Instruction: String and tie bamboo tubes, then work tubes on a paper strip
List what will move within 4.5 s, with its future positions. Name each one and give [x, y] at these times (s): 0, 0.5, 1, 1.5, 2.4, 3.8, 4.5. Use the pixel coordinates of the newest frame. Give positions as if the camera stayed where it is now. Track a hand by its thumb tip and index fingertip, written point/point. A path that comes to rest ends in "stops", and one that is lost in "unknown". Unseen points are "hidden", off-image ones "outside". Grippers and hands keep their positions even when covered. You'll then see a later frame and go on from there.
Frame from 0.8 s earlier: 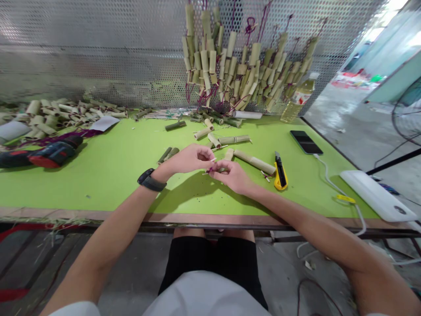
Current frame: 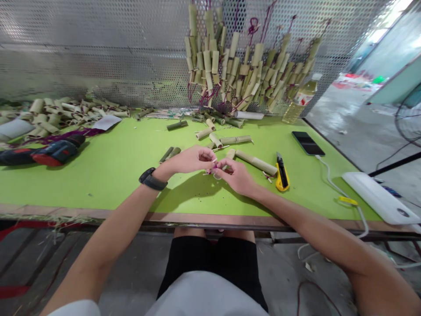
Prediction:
left hand: [218, 169]/[215, 167] [217, 170]/[215, 167] [218, 168]/[216, 168] [221, 169]/[220, 170] [224, 168]/[224, 169] [222, 164]/[216, 168] [219, 163]/[215, 166]
right hand: [212, 170]/[215, 173] [214, 167]/[214, 170] [215, 166]/[216, 169] [219, 164]/[217, 166] [226, 171]/[222, 172] [220, 174]/[218, 174] [219, 173]/[218, 176]

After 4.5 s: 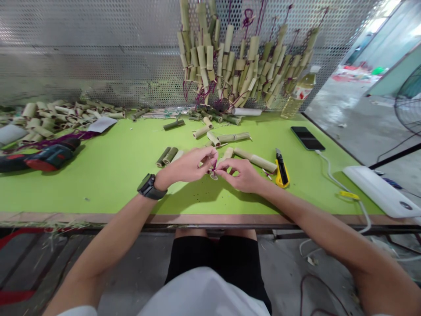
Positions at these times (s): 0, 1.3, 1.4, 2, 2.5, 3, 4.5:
left hand: [217, 161]/[213, 165] [223, 164]/[219, 168] [223, 164]/[218, 169] [223, 162]/[217, 165] [221, 162]/[217, 164] [220, 162]/[216, 164] [222, 172]/[219, 175]
right hand: [217, 172]/[216, 175] [222, 163]/[218, 159] [221, 165]/[216, 156] [221, 164]/[217, 165] [221, 163]/[222, 168] [222, 162]/[222, 166] [227, 161]/[227, 164]

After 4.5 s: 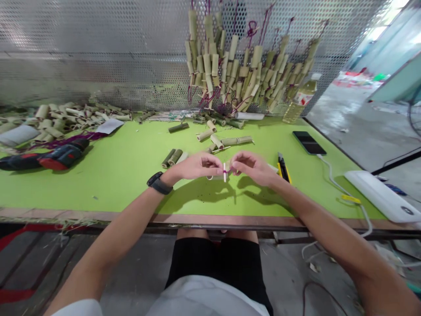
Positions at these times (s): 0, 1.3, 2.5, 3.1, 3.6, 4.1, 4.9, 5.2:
bamboo tubes strung on purple cord: [224, 169] [231, 158] [225, 166] [244, 169] [245, 168] [245, 170] [249, 169] [251, 170]
yellow and black utility knife: [283, 169] [283, 169] [283, 169] [288, 175] [271, 161] [272, 162] [281, 166] [281, 166]
left hand: [226, 173]/[222, 176] [249, 134]/[246, 142] [237, 143]/[234, 147] [248, 173]/[258, 172] [252, 177]/[252, 178] [259, 180]/[251, 177] [257, 168]/[257, 168] [258, 168]/[263, 165]
right hand: [231, 164]/[231, 166] [246, 154]/[240, 139] [254, 171]/[251, 164] [267, 178]/[266, 177] [267, 173]/[265, 172] [271, 178]/[262, 172] [276, 178]/[274, 165] [285, 182]/[284, 178]

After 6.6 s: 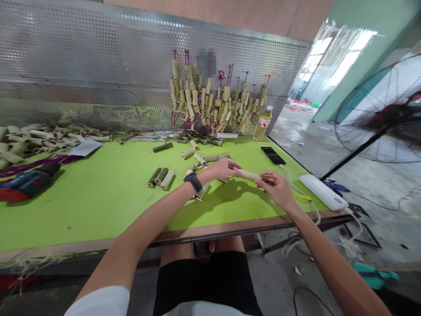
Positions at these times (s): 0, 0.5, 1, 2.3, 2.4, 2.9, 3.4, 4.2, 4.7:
bamboo tubes strung on purple cord: [230, 176] [230, 180] [229, 180] [215, 180] stops
left hand: [243, 174]/[242, 172] [236, 179]/[237, 175] [231, 181]/[234, 179] [251, 192]/[251, 196] [249, 194]/[249, 199] [249, 195]/[251, 198] [251, 195]/[250, 199] [254, 194]/[254, 199] [248, 192]/[248, 197]
right hand: [254, 180]/[259, 178] [258, 188]/[253, 181] [256, 191]/[253, 186] [251, 199]/[253, 183] [251, 200]/[252, 185] [252, 201]/[253, 191] [255, 201]/[256, 192] [258, 201]/[260, 191] [255, 194]/[250, 183]

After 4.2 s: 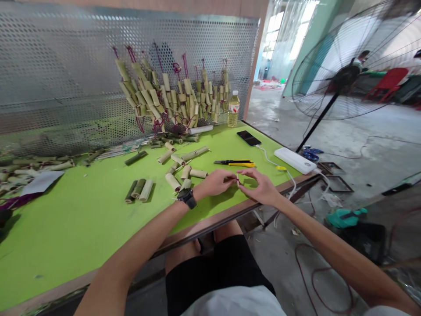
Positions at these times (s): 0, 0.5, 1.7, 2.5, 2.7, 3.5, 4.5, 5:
bamboo tubes strung on purple cord: [196, 177] [196, 177] [195, 178] [195, 177] [200, 181] [185, 183] [181, 168] [169, 154]
left hand: [234, 180]/[237, 184] [229, 180]/[231, 184] [229, 179]/[231, 183] [233, 179]/[232, 178] [207, 174]/[213, 165] [184, 175]/[184, 175] [182, 145]/[179, 152] [169, 124]/[167, 129]
right hand: [239, 185]/[239, 175] [236, 180]/[230, 170] [236, 182]/[230, 176] [235, 181]/[231, 179] [234, 178]/[237, 180] [208, 175]/[208, 170] [184, 153]/[193, 154] [176, 143]/[177, 138]

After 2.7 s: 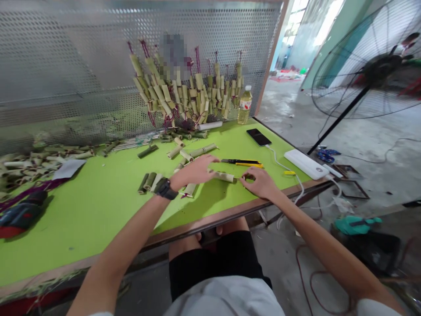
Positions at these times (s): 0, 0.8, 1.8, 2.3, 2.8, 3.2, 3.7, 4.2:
bamboo tubes strung on purple cord: [207, 178] [193, 179] [189, 166] [179, 153] [178, 152] [176, 152] [170, 151] [156, 144]
left hand: [214, 173]/[220, 164] [192, 171]/[192, 171] [192, 144]/[188, 150] [180, 123]/[178, 128] [168, 118]/[167, 122] [169, 118]/[168, 121] [165, 107]/[161, 115] [130, 92]/[130, 104]
right hand: [241, 178]/[243, 180] [214, 173]/[215, 168] [193, 151]/[201, 153] [186, 143]/[187, 137] [177, 143]/[181, 130] [177, 143]/[175, 133] [174, 165]/[173, 162] [158, 157]/[160, 166]

